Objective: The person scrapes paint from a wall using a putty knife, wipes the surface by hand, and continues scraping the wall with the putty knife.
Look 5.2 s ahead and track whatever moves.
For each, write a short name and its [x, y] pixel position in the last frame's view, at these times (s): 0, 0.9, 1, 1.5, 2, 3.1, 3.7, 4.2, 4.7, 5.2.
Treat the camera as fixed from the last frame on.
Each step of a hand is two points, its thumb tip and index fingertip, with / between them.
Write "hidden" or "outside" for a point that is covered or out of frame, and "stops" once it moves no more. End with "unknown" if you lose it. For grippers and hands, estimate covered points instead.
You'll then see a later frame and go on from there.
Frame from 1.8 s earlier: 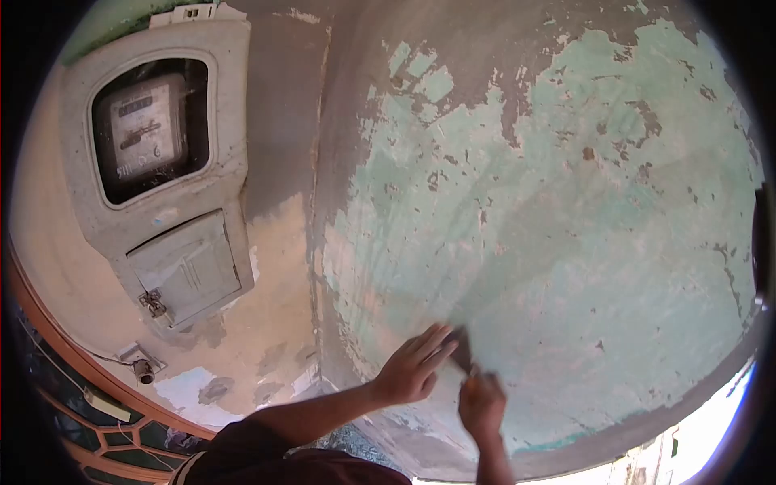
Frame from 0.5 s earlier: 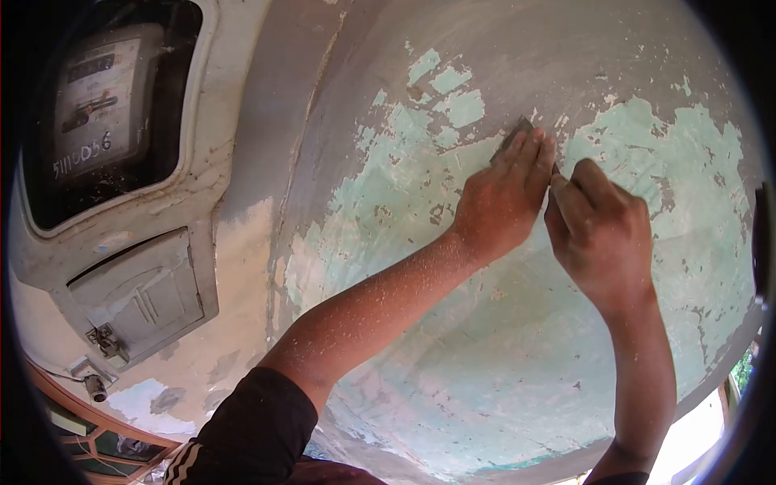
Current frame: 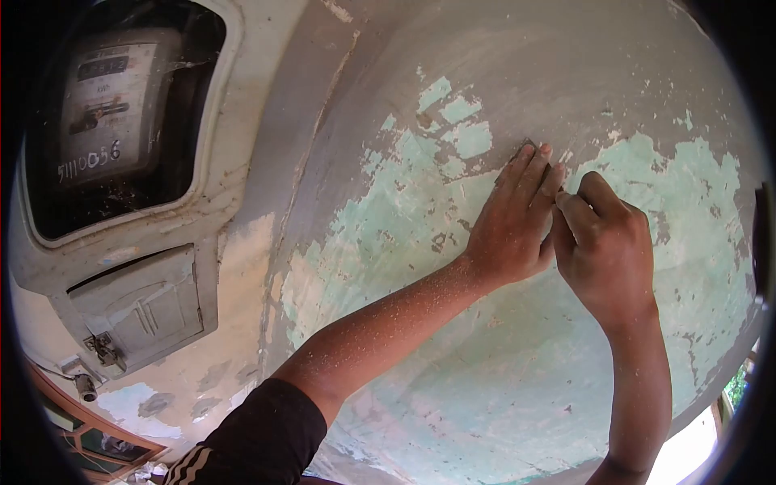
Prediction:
metal putty knife: [555, 194] [557, 182] [565, 189] [578, 168] [576, 151] [621, 141] [659, 154] [631, 95] [659, 138] [665, 161]
left hand: [554, 217]/[553, 163] [560, 206]/[557, 158] [568, 213]/[571, 165] [572, 198]/[571, 133] [569, 161]/[568, 118] [619, 183]/[627, 140] [650, 169]/[653, 130] [647, 179]/[644, 115] [644, 203]/[664, 157] [639, 190]/[655, 156]
right hand: [567, 217]/[577, 222] [566, 210]/[574, 218] [569, 208]/[577, 215] [585, 188]/[592, 196] [581, 162]/[587, 170] [652, 187]/[654, 186] [671, 176]/[673, 178] [661, 128]/[667, 133] [689, 169]/[695, 171] [684, 187]/[693, 193]

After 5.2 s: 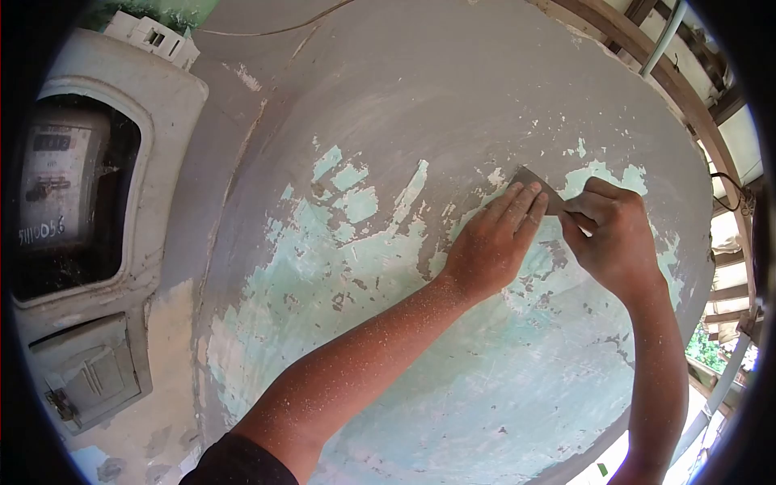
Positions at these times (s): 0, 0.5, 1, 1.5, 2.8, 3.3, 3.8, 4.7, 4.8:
metal putty knife: [548, 195] [538, 185] [544, 190] [541, 178] [544, 183] [526, 165] [499, 179] [455, 184] [482, 198]
left hand: [525, 226]/[539, 192] [522, 223]/[531, 186] [521, 223]/[530, 189] [518, 222]/[525, 183] [528, 236]/[532, 192] [518, 223]/[515, 173] [505, 234]/[505, 182] [470, 244]/[466, 198] [484, 264]/[493, 219]
right hand: [570, 215]/[580, 218] [563, 205]/[568, 204] [571, 211]/[573, 206] [571, 197]/[569, 191] [575, 201]/[574, 196] [555, 182]/[553, 177] [528, 199]/[535, 202] [480, 199]/[488, 210] [516, 229]/[522, 237]

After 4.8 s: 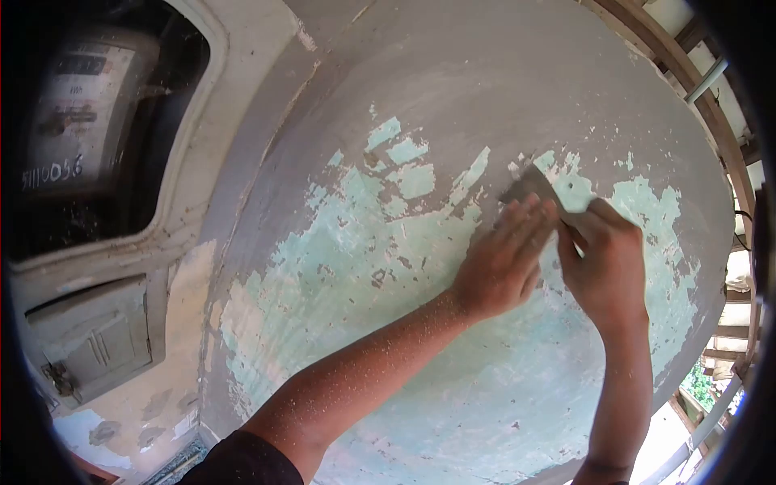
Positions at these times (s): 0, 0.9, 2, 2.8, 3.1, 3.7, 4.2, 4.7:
metal putty knife: [544, 194] [515, 155] [489, 194] [521, 250] [522, 234] [557, 193] [560, 189] [503, 139]
left hand: [534, 258]/[552, 216] [522, 243]/[508, 182] [502, 266]/[492, 208] [516, 283]/[530, 254] [522, 265]/[536, 237] [567, 253]/[569, 200] [571, 243]/[563, 179] [507, 181]/[493, 117]
right hand: [573, 229]/[577, 238] [546, 180]/[549, 181] [516, 229]/[524, 234] [538, 295]/[544, 280] [538, 283]/[540, 270] [578, 239]/[582, 227] [579, 213]/[580, 201] [513, 151]/[516, 148]

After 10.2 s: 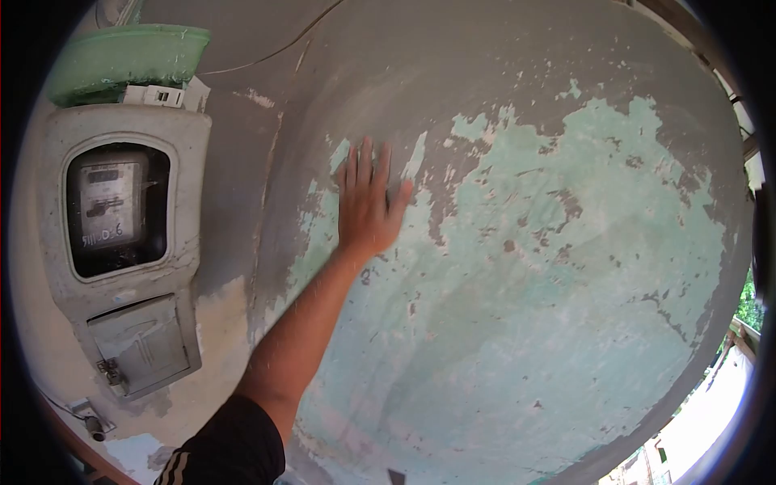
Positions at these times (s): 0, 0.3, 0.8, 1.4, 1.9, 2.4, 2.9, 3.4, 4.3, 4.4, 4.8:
metal putty knife: hidden [432, 447] [489, 416] [487, 263] [487, 238] [475, 196] [458, 173] [441, 159] [532, 154] [529, 152] [526, 152]

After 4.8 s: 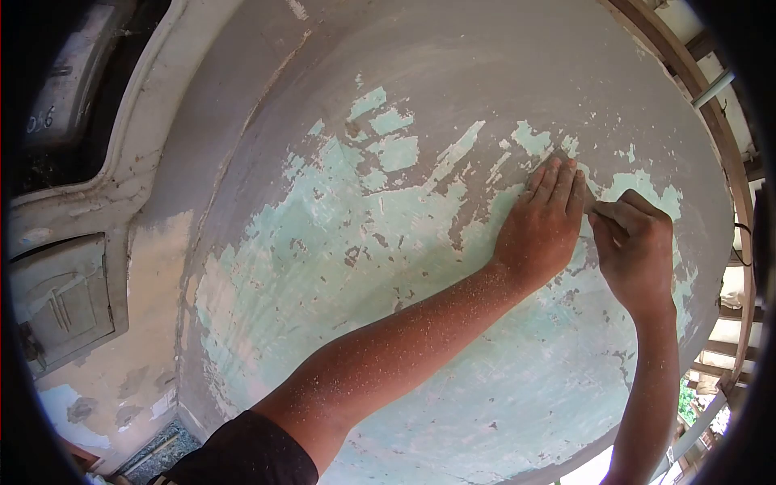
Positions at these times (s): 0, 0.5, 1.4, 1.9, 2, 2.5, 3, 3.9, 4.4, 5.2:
metal putty knife: [586, 194] [584, 188] [578, 179] [575, 177] [575, 182] [559, 186] [566, 188] [566, 177] [557, 167] [554, 163]
left hand: [571, 209]/[574, 171] [568, 203]/[569, 163] [587, 247]/[578, 180] [583, 245]/[575, 181] [584, 246]/[577, 183] [559, 250]/[562, 197] [564, 254]/[564, 193] [568, 250]/[564, 185] [566, 248]/[561, 179] [563, 235]/[563, 177]
right hand: [603, 221]/[600, 211] [602, 210]/[599, 197] [608, 209]/[606, 203] [607, 206]/[607, 208] [606, 216]/[608, 216] [583, 217]/[583, 225] [587, 220]/[587, 228] [597, 202]/[597, 206] [586, 196]/[586, 199] [579, 189]/[576, 194]

